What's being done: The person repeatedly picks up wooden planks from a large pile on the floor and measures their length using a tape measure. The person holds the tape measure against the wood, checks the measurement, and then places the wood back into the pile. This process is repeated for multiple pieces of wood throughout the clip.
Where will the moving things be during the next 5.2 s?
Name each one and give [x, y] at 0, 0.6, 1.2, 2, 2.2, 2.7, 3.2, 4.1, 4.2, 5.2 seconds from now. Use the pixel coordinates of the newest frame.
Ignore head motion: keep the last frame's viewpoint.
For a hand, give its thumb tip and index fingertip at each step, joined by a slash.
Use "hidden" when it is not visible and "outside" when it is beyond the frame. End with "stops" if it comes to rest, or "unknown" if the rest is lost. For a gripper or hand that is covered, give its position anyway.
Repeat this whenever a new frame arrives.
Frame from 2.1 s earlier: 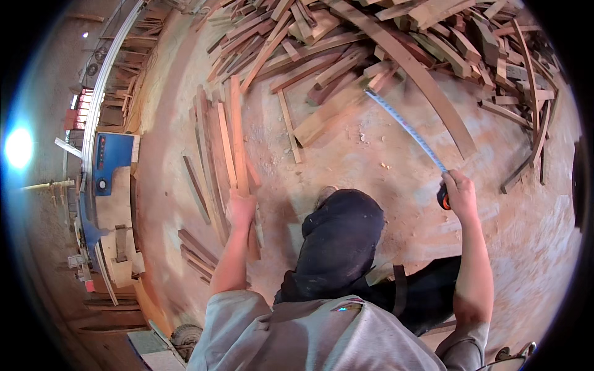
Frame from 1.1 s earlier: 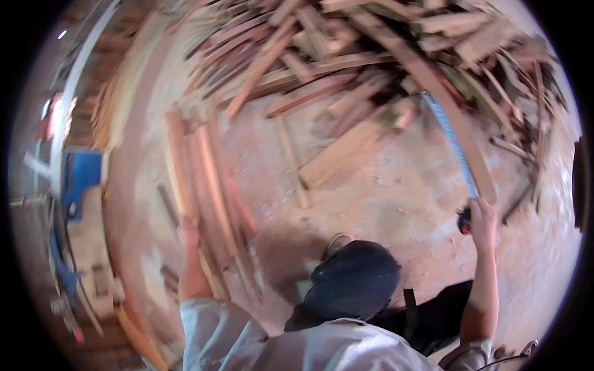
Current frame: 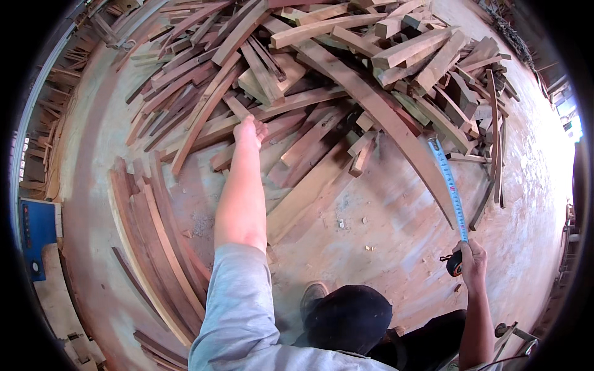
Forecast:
black and orange tape measure: [455, 263] [430, 261] [443, 270] [423, 257] [417, 259] [413, 260] [413, 255] [393, 227] [394, 229] [429, 277]
short reddish plank: [239, 109] [285, 196] [332, 199] [316, 183] [317, 187] [309, 191] [307, 191] outside outside hidden
left hand: [254, 114]/[258, 121] [311, 251]/[309, 240] [309, 224]/[334, 215] [302, 248]/[293, 232] [298, 251]/[281, 236] [287, 252]/[271, 239] [286, 255]/[269, 242] [193, 370]/[198, 368] outside [304, 157]/[294, 146]
right hand: [465, 244]/[458, 251] [430, 240]/[426, 249] [441, 250]/[437, 259] [419, 239]/[418, 244] [412, 241]/[413, 242] [407, 241]/[410, 242] [407, 238]/[409, 239] [383, 210]/[386, 217] [387, 210]/[389, 217] [426, 262]/[427, 261]

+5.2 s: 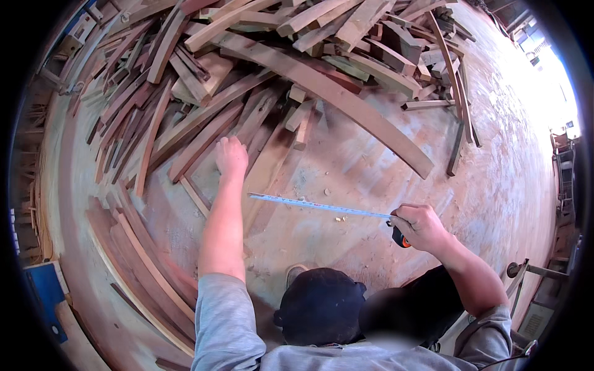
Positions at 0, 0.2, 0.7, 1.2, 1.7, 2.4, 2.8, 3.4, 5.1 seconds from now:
black and orange tape measure: [401, 237] [401, 232] [398, 207] [406, 211] [392, 211] [375, 224] [373, 218] [373, 206] [372, 203]
long narrow tan plank: [254, 121] [272, 123] [252, 189] [254, 212] [251, 226] [252, 235] [247, 243] [215, 264] hidden
left hand: [246, 148]/[233, 139] [256, 164]/[248, 161] [247, 258]/[229, 246] [252, 224]/[245, 218] [239, 232]/[255, 226] [235, 236]/[259, 229] [234, 240]/[255, 236] [207, 255]/[219, 252] [175, 258]/[162, 248]
right hand: [393, 221]/[394, 220] [392, 216]/[394, 215] [392, 184]/[391, 195] [400, 187]/[399, 197] [383, 191]/[385, 199] [361, 209]/[363, 209] [359, 203]/[362, 203] [361, 187]/[365, 193] [365, 179]/[363, 189]

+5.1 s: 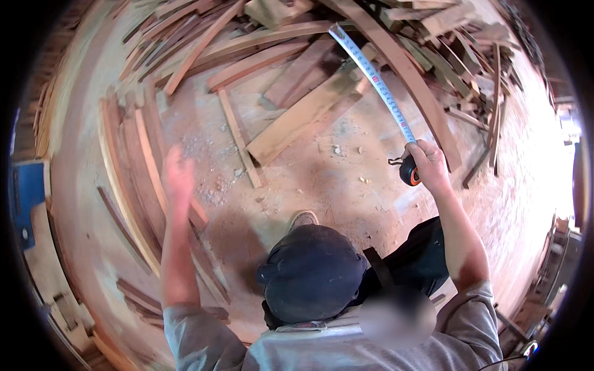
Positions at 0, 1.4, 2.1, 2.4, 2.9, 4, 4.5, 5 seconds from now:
black and orange tape measure: [409, 170] [433, 198] [425, 200] [425, 198] [417, 198] [402, 184] [396, 185] [317, 171]
wide thick tan plank: [304, 116] [277, 139] [278, 112] [271, 115] [253, 123] [179, 166] [190, 152] [240, 139]
left hand: [188, 166]/[176, 153] [250, 179]/[270, 176] [271, 150]/[280, 131] [253, 127]/[260, 128] [250, 136]/[268, 145] [181, 179]/[201, 180] [187, 179]/[210, 178] [224, 182]/[245, 184]
right hand: [411, 146]/[406, 155] [438, 170]/[430, 181] [428, 173]/[421, 185] [427, 172]/[420, 184] [415, 173]/[411, 185] [400, 159]/[397, 171] [392, 161]/[390, 171] [311, 169]/[313, 167]

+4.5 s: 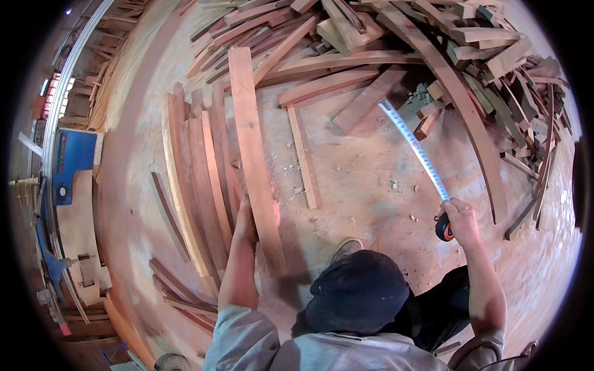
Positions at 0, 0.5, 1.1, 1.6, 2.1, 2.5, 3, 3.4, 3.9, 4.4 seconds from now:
black and orange tape measure: [444, 227] [377, 209] [384, 215] [386, 218] [388, 219] [391, 218] [384, 236] [385, 232] [393, 232] [492, 213]
wide thick tan plank: [253, 162] [307, 158] [327, 163] [328, 164] [335, 165] [341, 169] [348, 168] [344, 166] [348, 170] [387, 150]
left hand: [248, 188]/[270, 191] [284, 198]/[303, 202] [296, 203]/[310, 207] [293, 207]/[305, 206] [298, 203]/[313, 213] [300, 209]/[313, 220] [316, 202]/[330, 211] [311, 205]/[323, 209] [318, 206]/[328, 210] [349, 177]/[355, 188]
right hand: [444, 204]/[440, 212] [373, 206]/[375, 204] [380, 206]/[381, 204] [379, 211]/[382, 209] [383, 204]/[382, 203] [388, 203]/[388, 199] [380, 225]/[379, 220] [384, 223]/[383, 217] [392, 220]/[392, 214] [508, 181]/[498, 186]

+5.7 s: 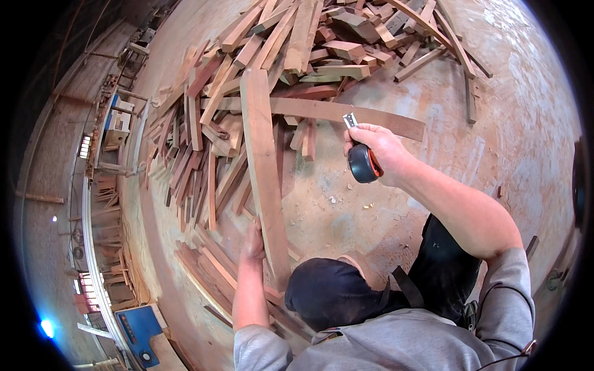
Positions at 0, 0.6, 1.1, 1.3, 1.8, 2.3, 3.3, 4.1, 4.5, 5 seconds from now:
black and orange tape measure: [364, 163] [402, 158] [430, 149] [445, 154] [470, 193] [459, 214] [454, 220] [459, 220] [465, 222] [467, 222]
wide thick tan plank: [264, 178] [293, 126] [365, 111] [409, 120] [455, 165] [444, 190] [438, 193] [443, 194] [453, 199] [455, 198]
left hand: [255, 214]/[275, 211] [286, 168]/[292, 165] [351, 146]/[369, 159] [390, 160]/[414, 173] [440, 148]/[436, 139] [455, 169]/[453, 165] [444, 167]/[441, 170] [440, 163]/[439, 161] [435, 150]/[438, 155] [455, 179]/[448, 161]
right hand: [351, 130]/[348, 139] [381, 124]/[374, 130] [418, 114]/[399, 108] [439, 121]/[414, 125] [462, 172]/[449, 174] [453, 198]/[441, 202] [447, 201]/[436, 205] [454, 202]/[439, 202] [463, 205]/[448, 208] [464, 205]/[448, 203]

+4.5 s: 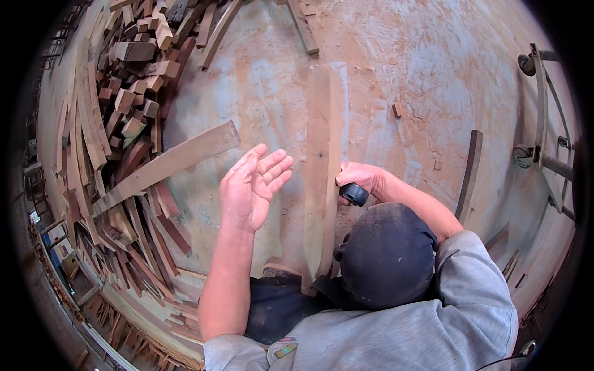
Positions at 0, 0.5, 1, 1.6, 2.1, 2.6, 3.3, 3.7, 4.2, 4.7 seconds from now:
black and orange tape measure: [354, 194] [356, 193] [347, 194] [349, 162] [359, 156] [345, 152] [208, 249] [216, 236] [227, 232] [230, 242]
wide thick tan plank: [322, 176] [324, 175] [318, 166] [314, 137] [244, 144] [126, 198] [224, 316] [225, 354] [248, 345] hidden
left hand: [251, 155]/[265, 149] [298, 172]/[284, 145] [324, 185]/[311, 151] [303, 168]/[287, 155] [232, 153]/[271, 154] [110, 209]/[129, 194] [226, 321]/[231, 321] [220, 353]/[226, 358] [237, 347]/[240, 347] [183, 294]/[176, 295]
right hand: [337, 181]/[324, 186] [338, 180]/[321, 183] [327, 178]/[313, 177] [330, 130]/[320, 135] [332, 119]/[310, 114] [316, 102]/[297, 114] [165, 235]/[174, 221] [180, 224]/[188, 217] [194, 221]/[205, 213] [200, 234]/[212, 221]

